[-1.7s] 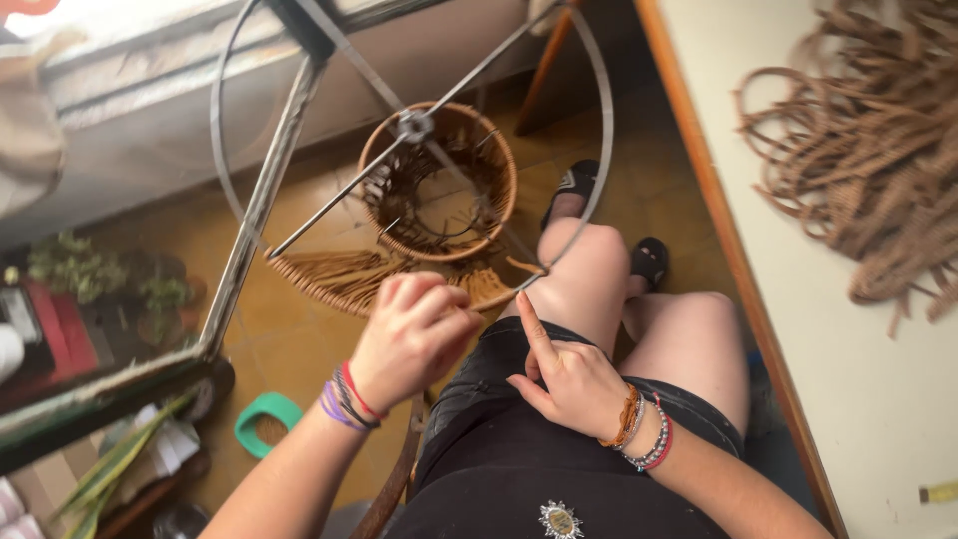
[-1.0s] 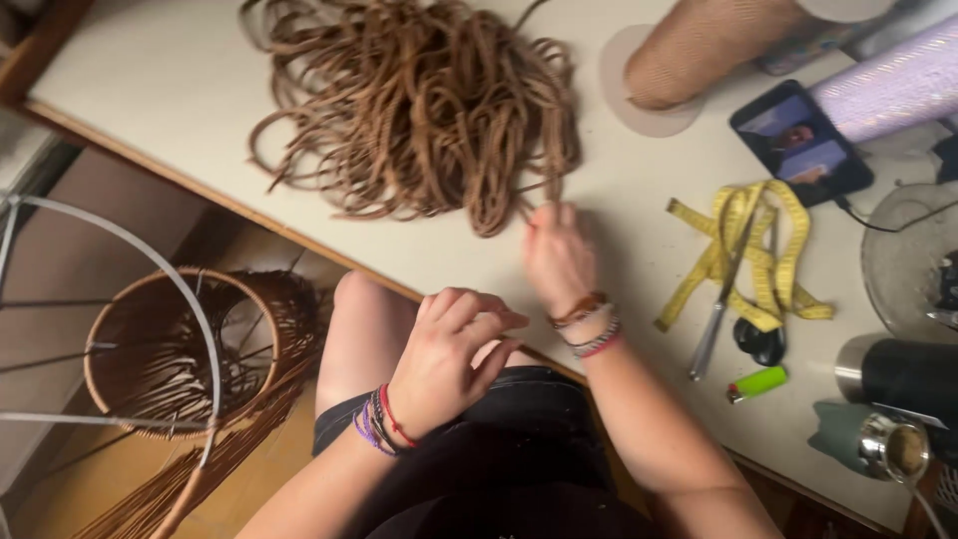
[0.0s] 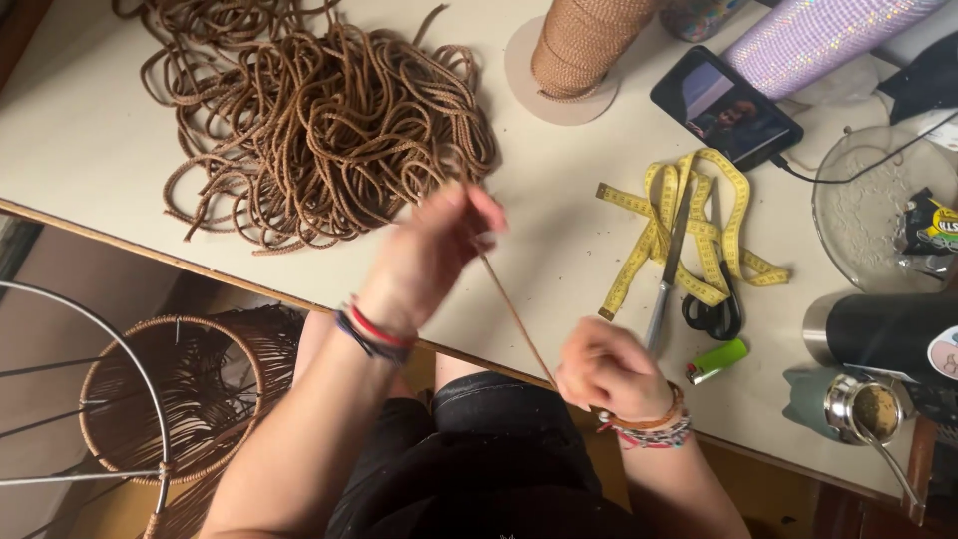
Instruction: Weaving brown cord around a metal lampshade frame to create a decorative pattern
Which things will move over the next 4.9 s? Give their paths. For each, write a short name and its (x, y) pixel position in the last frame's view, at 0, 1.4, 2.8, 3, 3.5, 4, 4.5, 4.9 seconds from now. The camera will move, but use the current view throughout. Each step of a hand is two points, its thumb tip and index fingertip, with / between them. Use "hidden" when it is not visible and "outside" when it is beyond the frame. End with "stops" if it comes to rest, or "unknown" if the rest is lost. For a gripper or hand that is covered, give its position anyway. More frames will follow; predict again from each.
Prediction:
length of brown cord: (513, 311) (498, 328) (341, 401) (359, 414) (333, 393) (379, 492) (329, 446) (275, 483)
left hand: (453, 186)/(499, 209) (471, 241)/(514, 242) (306, 426)/(331, 379) (320, 414)/(350, 395) (152, 381)/(170, 341) (347, 473)/(361, 470) (322, 482)/(337, 468) (270, 528)/(268, 465)
right hand: (573, 370)/(591, 392) (515, 385)/(513, 398) (362, 391)/(376, 366) (368, 383)/(383, 362) (433, 392)/(438, 415) (384, 443)/(393, 461) (325, 439)/(345, 456) (286, 458)/(306, 454)

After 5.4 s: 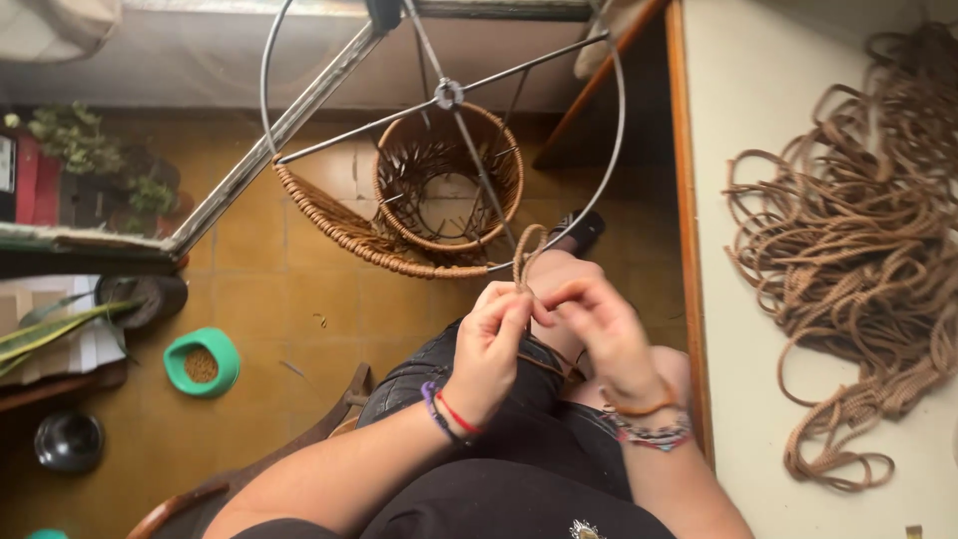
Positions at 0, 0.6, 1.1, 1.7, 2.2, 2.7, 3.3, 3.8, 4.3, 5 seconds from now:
length of brown cord: (525, 277) (501, 282) (512, 271) (518, 285) (521, 306) (513, 295) (510, 292) (509, 300) (503, 297) (493, 279)
left hand: (525, 299)/(549, 322) (503, 288)/(530, 291) (508, 274)/(472, 231) (510, 283)/(519, 293) (504, 290)/(504, 293) (506, 316)/(507, 314) (514, 318)/(513, 314) (507, 318)/(503, 312) (502, 320)/(499, 316) (497, 288)/(511, 301)
right hand: (561, 296)/(548, 286) (526, 312)/(510, 331) (531, 293)/(519, 311) (529, 295)/(521, 316) (531, 305)/(526, 300) (537, 310)/(529, 307) (530, 293)/(526, 279) (540, 340)/(546, 345) (528, 301)/(527, 290) (511, 263)/(498, 261)

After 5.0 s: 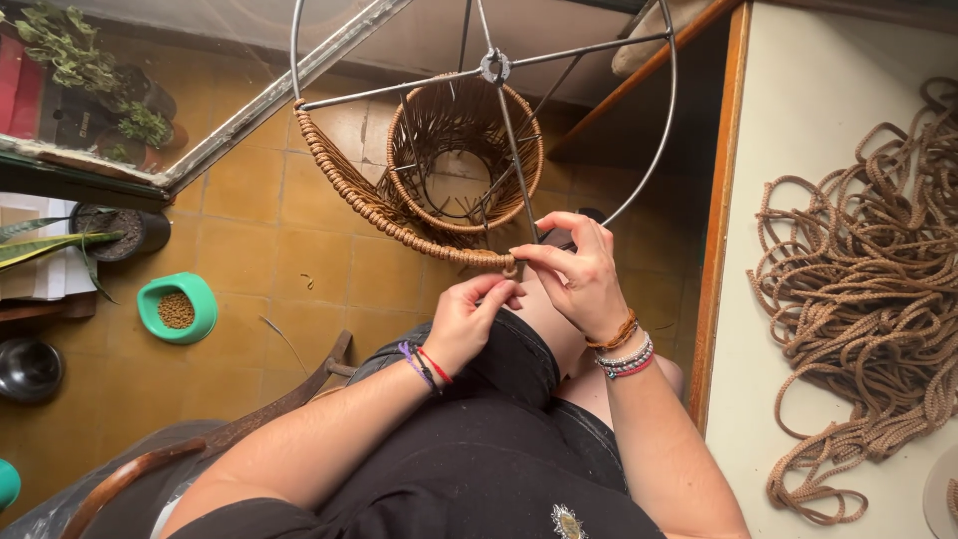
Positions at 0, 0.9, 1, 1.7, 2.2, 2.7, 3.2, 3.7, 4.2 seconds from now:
metal lampshade frame with woven cord: (486, 105) (494, 100) (494, 101) (490, 107) (492, 114) (492, 118) (500, 120) (493, 122) (489, 118)
length of brown cord: (509, 271) (501, 260) (502, 262) (499, 257) (499, 259) (501, 259) (494, 258) (494, 258) hidden
left hand: (511, 280)/(523, 295) (488, 284)/(471, 304) (470, 291)/(459, 301) (443, 266)/(425, 253) (434, 252)/(425, 241) (429, 263)/(407, 240) (421, 258)/(400, 230) (469, 271)/(440, 267) (478, 294)/(477, 235)
right hand: (531, 257)/(517, 253) (520, 259)/(516, 253) (519, 261)/(514, 256) (508, 266)/(509, 255) (511, 266)/(514, 256) (513, 267)/(516, 259) (506, 262)/(510, 258) stops

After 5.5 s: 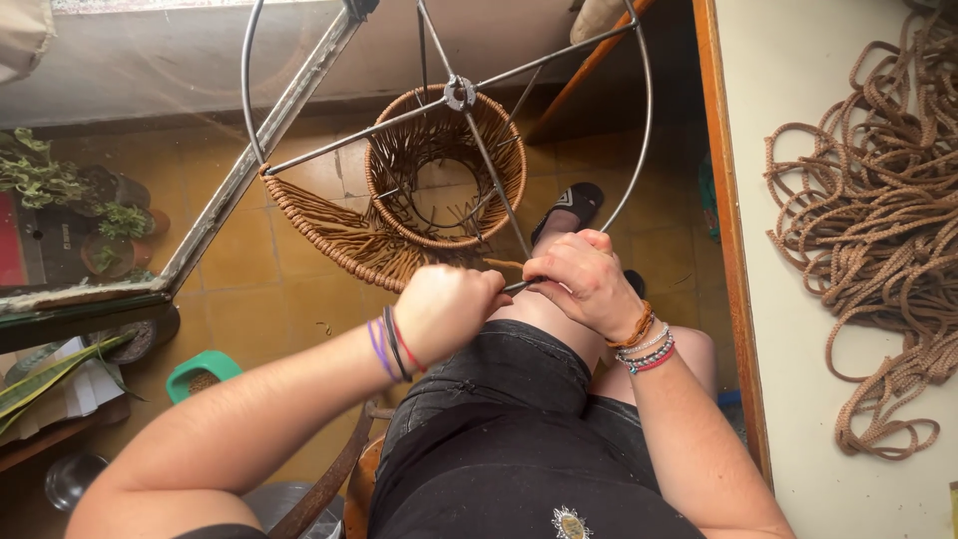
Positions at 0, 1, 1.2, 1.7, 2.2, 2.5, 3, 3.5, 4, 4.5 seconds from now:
length of brown cord: hidden hidden (936, 443) outside (946, 468) outside (955, 530) (947, 538) (904, 531) outside
left hand: (503, 300)/(483, 299) (779, 440)/(811, 418) (871, 496)/(894, 479) (897, 481)/(873, 490) (940, 458)/(942, 498) outside outside outside/(835, 534) outside outside
right hand: (526, 287)/(522, 273) (791, 414)/(791, 382) (892, 485)/(906, 465) outside outside outside outside/(864, 536) outside (876, 522)/(835, 514) (920, 528)/(867, 506)

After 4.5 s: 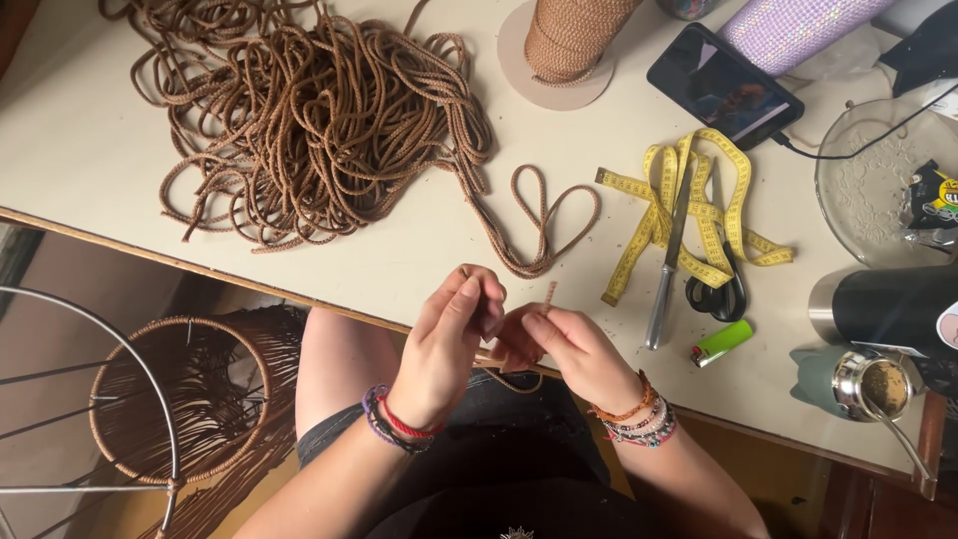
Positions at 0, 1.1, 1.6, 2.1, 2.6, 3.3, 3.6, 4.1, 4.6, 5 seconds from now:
length of brown cord: (515, 352) (479, 363) (478, 341) (418, 385) (330, 418) (137, 513) (141, 526) (201, 490) (204, 475) (214, 477)
left hand: (469, 279)/(501, 296) (476, 291)/(500, 293) (407, 297)/(337, 245) (342, 409)/(327, 430) (284, 472)/(286, 482) (151, 537)/(195, 506) outside/(183, 510) (233, 482)/(243, 450) (232, 466)/(212, 461) (217, 476)/(245, 463)
right hand: (517, 319)/(491, 341) (486, 314)/(479, 329) (520, 345)/(509, 364) (504, 350)/(500, 372) (407, 354)/(411, 373) (208, 440)/(211, 448) (230, 496)/(218, 496) (244, 473)/(266, 489) (211, 475)/(235, 489) (239, 466)/(261, 479)

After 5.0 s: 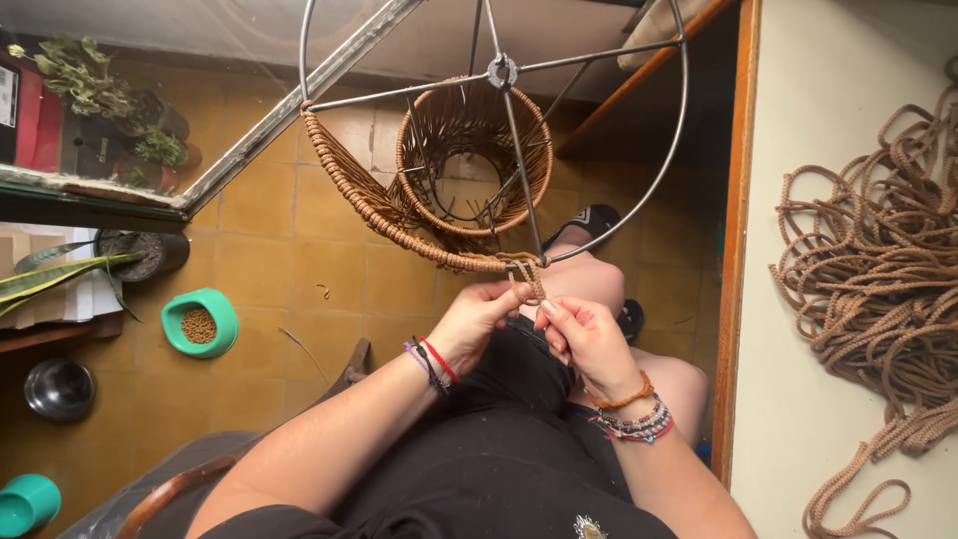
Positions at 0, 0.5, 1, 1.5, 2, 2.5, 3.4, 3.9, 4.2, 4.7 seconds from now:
length of brown cord: (533, 283) (524, 297) (519, 294) (526, 306) (518, 302) (521, 303) (526, 302) (565, 306) (559, 305) (533, 334)
left hand: (529, 283)/(533, 295) (522, 290)/(520, 295) (520, 314)/(517, 315) (518, 321)/(515, 321) (515, 325)/(512, 323) (529, 319)/(532, 305) (540, 311)/(536, 304) (552, 356)/(534, 321) (564, 375)/(557, 321) (537, 345)/(544, 337)
right hand: (546, 301)/(537, 324) (548, 303)/(538, 298) (531, 314)/(530, 310) (569, 361)/(562, 384) (539, 332)/(531, 328) (542, 328)/(533, 332) (536, 347)/(529, 350) (561, 323)/(554, 326) (555, 329)/(550, 332) (567, 358)/(569, 381)

